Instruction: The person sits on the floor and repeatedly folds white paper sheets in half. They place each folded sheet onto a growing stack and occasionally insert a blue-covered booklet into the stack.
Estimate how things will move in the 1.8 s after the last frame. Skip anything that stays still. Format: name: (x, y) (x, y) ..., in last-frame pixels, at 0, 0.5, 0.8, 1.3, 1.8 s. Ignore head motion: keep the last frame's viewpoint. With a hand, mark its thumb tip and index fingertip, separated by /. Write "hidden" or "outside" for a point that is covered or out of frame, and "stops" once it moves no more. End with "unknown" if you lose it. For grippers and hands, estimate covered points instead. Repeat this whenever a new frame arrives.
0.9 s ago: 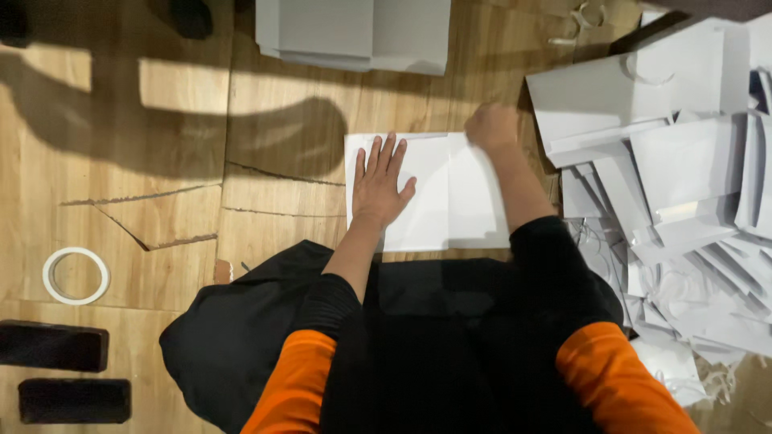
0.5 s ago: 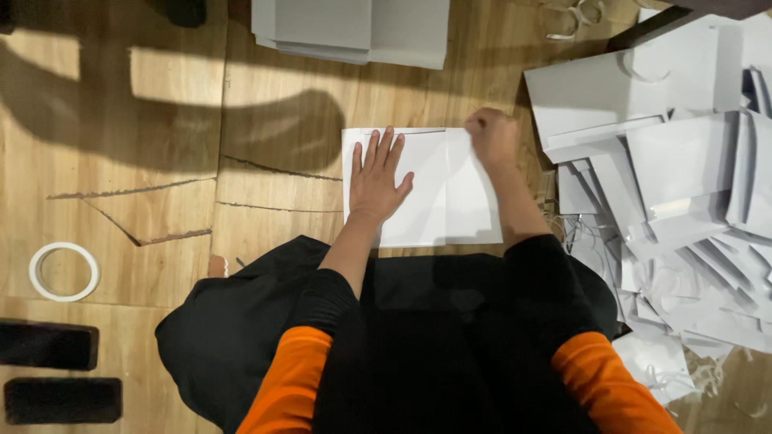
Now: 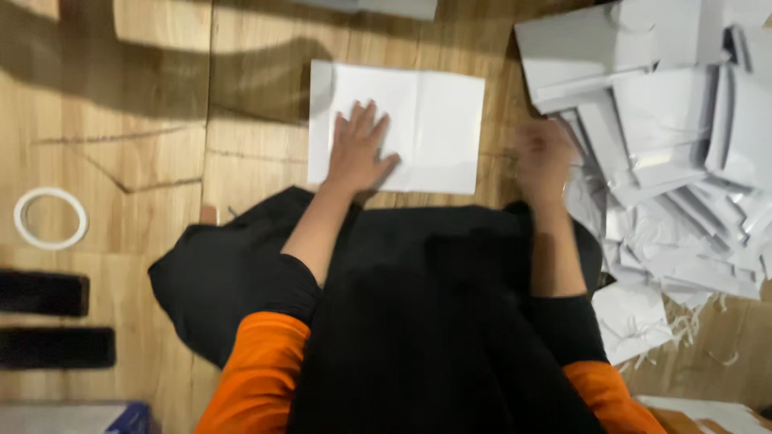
creased white paper sheet: (396, 129) (397, 126) (396, 126) (396, 127) (421, 129)
left hand: (398, 157)/(387, 116) (404, 186)/(396, 149) (404, 186)/(396, 150) (403, 185)/(394, 170) (399, 149)/(393, 160)
right hand: (522, 129)/(528, 125) (412, 190)/(413, 185) (411, 189)/(412, 187) (414, 195)/(413, 185) (614, 175)/(648, 170)

